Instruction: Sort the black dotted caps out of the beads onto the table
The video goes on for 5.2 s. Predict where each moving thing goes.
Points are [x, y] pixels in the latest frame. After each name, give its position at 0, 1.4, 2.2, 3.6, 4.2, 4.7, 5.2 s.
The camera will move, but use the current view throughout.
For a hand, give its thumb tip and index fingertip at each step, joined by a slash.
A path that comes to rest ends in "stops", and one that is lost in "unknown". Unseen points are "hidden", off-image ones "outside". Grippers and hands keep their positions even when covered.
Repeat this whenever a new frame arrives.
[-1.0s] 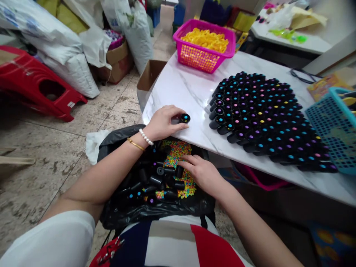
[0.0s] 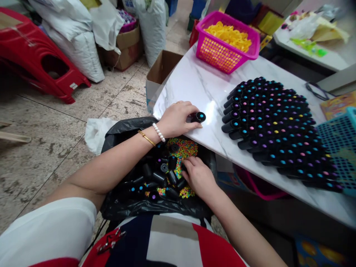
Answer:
left hand: [200, 126]/[199, 116] [199, 126]/[199, 116] [199, 125]/[199, 116] [195, 126]/[202, 109] [196, 126]/[201, 113] stops
right hand: [184, 170]/[181, 161] [184, 162]/[182, 160] [183, 163]/[180, 160] [181, 184]/[185, 179] [181, 168]/[180, 163] [182, 167]/[180, 162] [183, 168]/[179, 159]

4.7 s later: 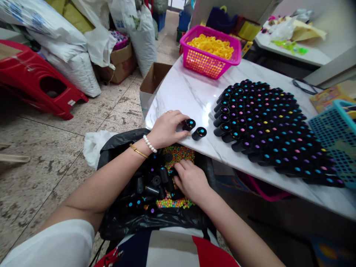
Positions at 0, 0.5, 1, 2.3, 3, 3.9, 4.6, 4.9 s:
black cap with blue dot: [189, 125] [191, 126] [190, 126] [192, 120] [192, 120] [192, 120] [192, 120] [198, 111]
black cap with blue dot: hidden [178, 174] [214, 148] [203, 132] [203, 132] [203, 132] [203, 132] [204, 120]
black cap with blue dot: hidden hidden hidden [182, 170] [184, 172] [178, 171] [211, 139] [209, 128]
left hand: [190, 133]/[192, 123] [190, 133]/[192, 123] [192, 136]/[195, 120] [190, 131]/[191, 116] [191, 131]/[192, 116] [191, 132]/[193, 116] [194, 136]/[193, 105] [201, 125]/[201, 108]
right hand: [179, 176]/[177, 171] [180, 178]/[175, 169] [213, 154]/[218, 145] [187, 172]/[183, 169] [188, 175]/[185, 166] [182, 175]/[178, 168] [211, 145]/[216, 145] [210, 141]/[208, 139]

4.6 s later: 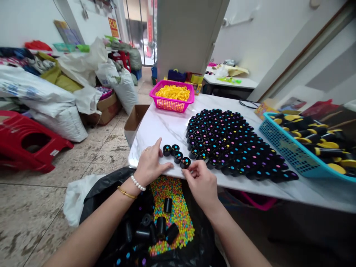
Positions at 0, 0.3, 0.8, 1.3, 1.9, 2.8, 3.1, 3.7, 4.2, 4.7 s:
black cap with blue dot: [167, 150] [170, 141] [180, 135] stops
black cap with blue dot: [178, 157] [176, 148] [184, 145] stops
black cap with blue dot: [185, 162] [182, 154] [182, 150] [185, 154] stops
black cap with blue dot: hidden hidden hidden hidden hidden hidden hidden [167, 203] [171, 203] [178, 197]
left hand: [171, 163]/[164, 138] [175, 152]/[172, 139] [171, 152]/[172, 136] [183, 161]/[180, 146] [157, 213]/[157, 202] [161, 210]/[162, 198] [164, 214]/[163, 199] [158, 209]/[161, 196] stops
right hand: [185, 168]/[189, 168] [184, 165]/[182, 164] [184, 182]/[180, 178] [178, 196]/[174, 193] [170, 196]/[170, 195] [170, 210]/[165, 202] [176, 237]/[172, 229] [169, 210]/[163, 200] [177, 203]/[167, 198] [179, 202]/[177, 191]

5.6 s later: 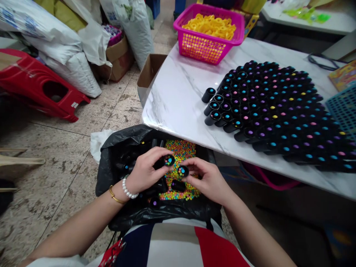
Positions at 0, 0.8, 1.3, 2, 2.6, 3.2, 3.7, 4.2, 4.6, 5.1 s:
black cap with blue dot: [169, 160] [170, 164] [170, 164] [173, 157] [172, 156] [174, 161] [178, 164] [178, 164] [175, 160] [179, 163]
black cap with blue dot: [183, 171] [199, 129] stops
left hand: [171, 166]/[174, 154] [173, 168]/[176, 156] [171, 168]/[175, 157] [171, 163]/[177, 151] [174, 164]/[176, 149] [167, 164]/[175, 153] [171, 168]/[181, 155] [171, 167]/[182, 153] [175, 169]/[179, 154] [177, 171]/[182, 157]
right hand: [185, 176]/[181, 166] [200, 136]/[204, 127] [187, 172]/[182, 170] [207, 140]/[210, 124] [202, 156]/[194, 145] [175, 165]/[169, 158] [178, 167]/[172, 160] [183, 167]/[177, 160] [189, 163]/[188, 159] [195, 167]/[194, 163]

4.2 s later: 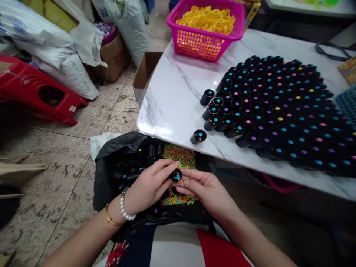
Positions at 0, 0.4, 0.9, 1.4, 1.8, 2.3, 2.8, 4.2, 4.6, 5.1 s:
black cap with blue dot: [176, 176] [172, 171] [176, 175] [183, 125] [198, 116] [200, 114] [201, 101] stops
black cap with blue dot: [199, 136] [199, 136] [199, 136] [199, 136] [201, 127] [203, 123] [201, 110] stops
black cap with purple dot: [179, 188] [179, 188] [179, 188] [179, 188] [179, 188] [179, 188] [179, 188] [187, 187] [183, 185] [185, 181]
left hand: [169, 178]/[180, 163] [173, 181]/[177, 164] [175, 183]/[180, 168] [184, 132]/[185, 122] [186, 135]/[193, 115] [203, 131]/[199, 107] [197, 115]/[199, 108] [181, 198]/[185, 176] [177, 195]/[181, 176] [177, 193]/[181, 175]
right hand: [181, 179]/[175, 169] [187, 176]/[186, 170] [194, 178]/[193, 172] [209, 160]/[204, 156] [197, 146]/[189, 134] [215, 159]/[208, 149] [214, 166]/[207, 157] [189, 191]/[181, 181] [194, 183]/[182, 177] [195, 182]/[184, 174]

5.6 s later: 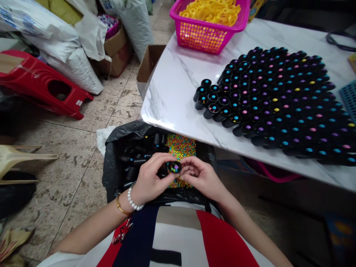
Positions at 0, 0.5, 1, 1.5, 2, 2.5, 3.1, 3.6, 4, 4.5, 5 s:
black cap with purple dot: [174, 168] [162, 165] [152, 173] [142, 164] [147, 167] [161, 177] [173, 132] [185, 108] [190, 102] stops
black cap with blue dot: hidden hidden hidden [164, 183] [177, 180] [187, 175] [196, 129] [192, 115] [196, 108] stops
left hand: [176, 172]/[178, 162] [171, 174]/[168, 158] [160, 176]/[158, 163] [151, 168]/[148, 154] [156, 173]/[153, 158] [167, 182]/[166, 168] [177, 140]/[178, 126] [185, 122]/[180, 115] [193, 116]/[188, 115] [189, 117]/[188, 103] [157, 172]/[161, 163]
right hand: [182, 175]/[180, 165] [177, 172]/[174, 172] [173, 179]/[169, 175] [170, 179]/[161, 175] [182, 183]/[173, 177] [187, 181]/[183, 170] [197, 136]/[198, 125] [194, 133]/[192, 126] [194, 140]/[190, 132] [184, 172]/[178, 169] [165, 161]/[162, 153]

